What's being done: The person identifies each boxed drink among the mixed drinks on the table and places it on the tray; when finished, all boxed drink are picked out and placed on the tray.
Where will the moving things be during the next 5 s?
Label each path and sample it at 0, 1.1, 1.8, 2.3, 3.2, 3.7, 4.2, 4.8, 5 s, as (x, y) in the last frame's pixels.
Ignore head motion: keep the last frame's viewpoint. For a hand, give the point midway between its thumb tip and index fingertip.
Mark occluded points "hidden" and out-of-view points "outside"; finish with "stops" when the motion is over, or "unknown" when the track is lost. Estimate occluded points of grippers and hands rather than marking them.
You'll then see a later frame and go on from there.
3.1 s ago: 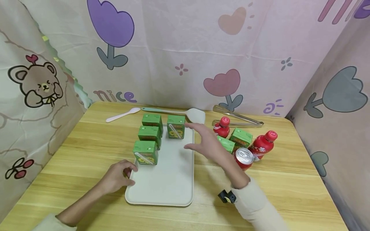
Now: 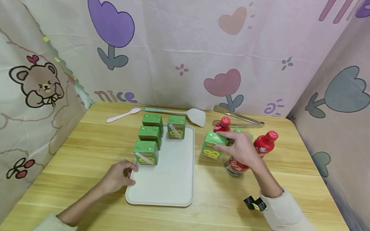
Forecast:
green drink carton: (213, 146) (183, 140) (175, 141) stops
green drink carton: (243, 134) (243, 134) (243, 134) (243, 134) (243, 134) (243, 134) (239, 142) stops
right hand: (212, 142) (178, 134) (169, 136) (170, 134) (210, 138) (232, 132) stops

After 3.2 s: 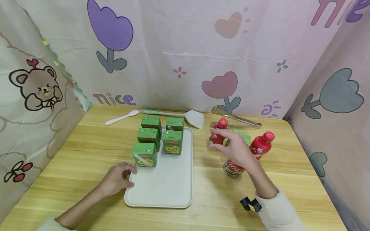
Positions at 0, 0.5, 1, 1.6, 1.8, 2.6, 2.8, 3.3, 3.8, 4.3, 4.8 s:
green drink carton: (241, 137) (241, 137) (236, 142) (234, 141) (235, 142) (238, 139) (241, 135) (244, 135) (227, 144) (204, 151) (186, 154)
right hand: (208, 139) (230, 133) (231, 134) (230, 133) (231, 133) (232, 131) (236, 127) (234, 125) (216, 136) (192, 144) (173, 151)

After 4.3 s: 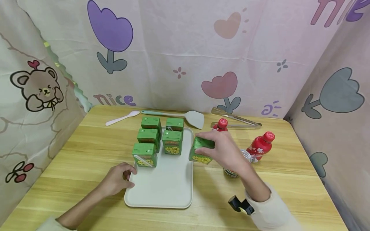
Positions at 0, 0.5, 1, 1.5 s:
green drink carton: (202, 151) (185, 155) (174, 158) (170, 158)
right hand: (191, 144) (173, 151) (161, 154) (155, 152)

